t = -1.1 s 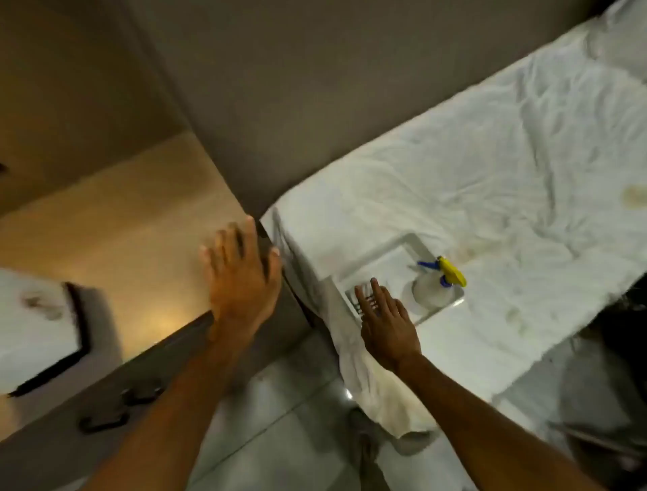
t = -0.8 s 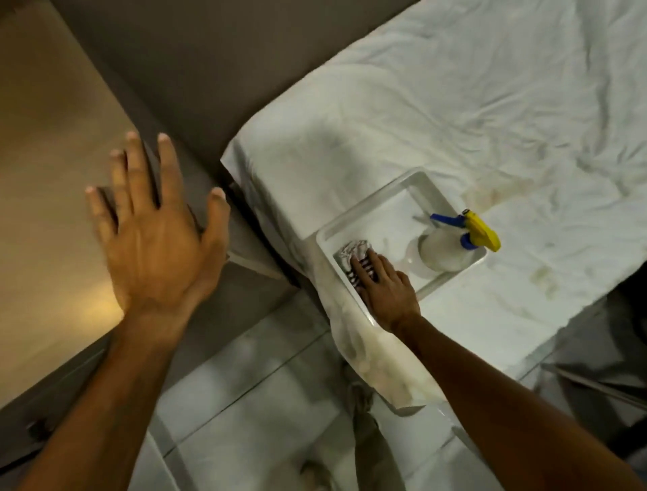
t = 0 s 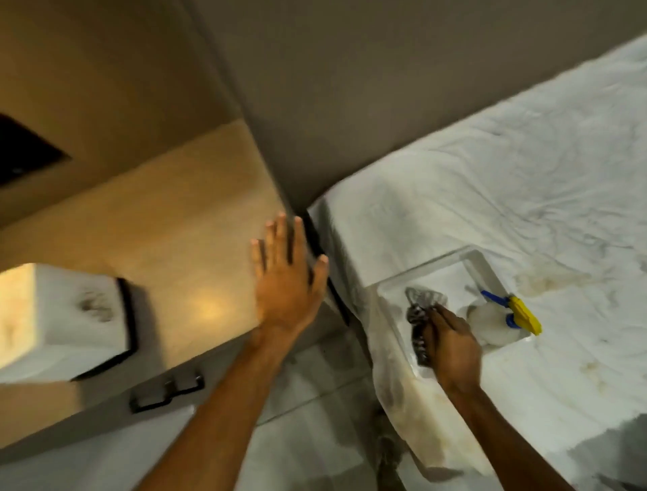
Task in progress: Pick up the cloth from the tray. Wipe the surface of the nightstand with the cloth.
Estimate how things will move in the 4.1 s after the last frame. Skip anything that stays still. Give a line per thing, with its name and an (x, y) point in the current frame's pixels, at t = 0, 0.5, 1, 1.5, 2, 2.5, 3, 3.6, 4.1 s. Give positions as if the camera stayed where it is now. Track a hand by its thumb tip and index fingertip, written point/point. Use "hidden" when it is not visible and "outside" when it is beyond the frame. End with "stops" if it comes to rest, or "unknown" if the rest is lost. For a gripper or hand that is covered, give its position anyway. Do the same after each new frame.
black-and-white checked cloth: (423, 322) outside outside outside outside outside outside outside outside
left hand: (321, 259)/(292, 222) outside outside (0, 342)/outside outside outside outside (2, 333)/outside (3, 333)/outside
right hand: (431, 334)/(432, 311) outside outside outside outside outside outside outside outside

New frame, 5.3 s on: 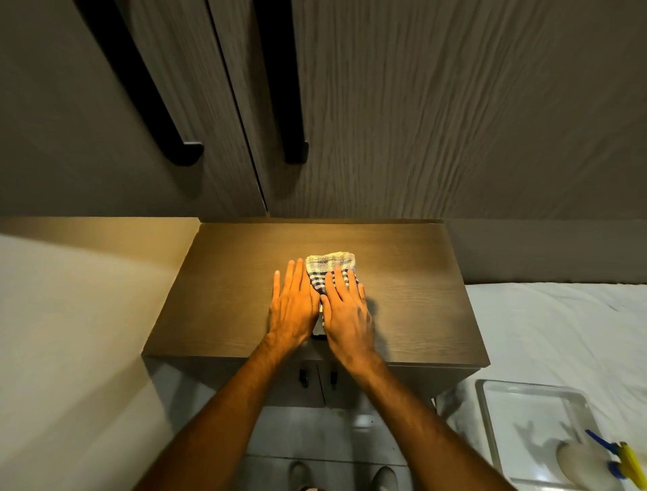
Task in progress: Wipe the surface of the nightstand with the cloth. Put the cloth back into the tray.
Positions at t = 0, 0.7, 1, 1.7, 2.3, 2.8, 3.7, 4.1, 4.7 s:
black-and-white checked cloth: (330, 277) (388, 299) (360, 295) (359, 277) (360, 288) (359, 290) (360, 287) (365, 318) (543, 431)
left hand: (325, 297)/(311, 263) (348, 275)/(344, 254) (350, 272)/(343, 255) (351, 271)/(342, 249) (350, 271)/(342, 249) (349, 272)/(342, 248) (351, 272)/(343, 248) (353, 272)/(346, 250) (470, 336)/(452, 308)
right hand: (324, 296)/(331, 271) (397, 300)/(393, 293) (367, 297)/(360, 288) (368, 279)/(355, 280) (367, 293)/(356, 294) (363, 294)/(352, 293) (362, 290)/(353, 291) (365, 318)/(363, 316) (547, 442)/(542, 432)

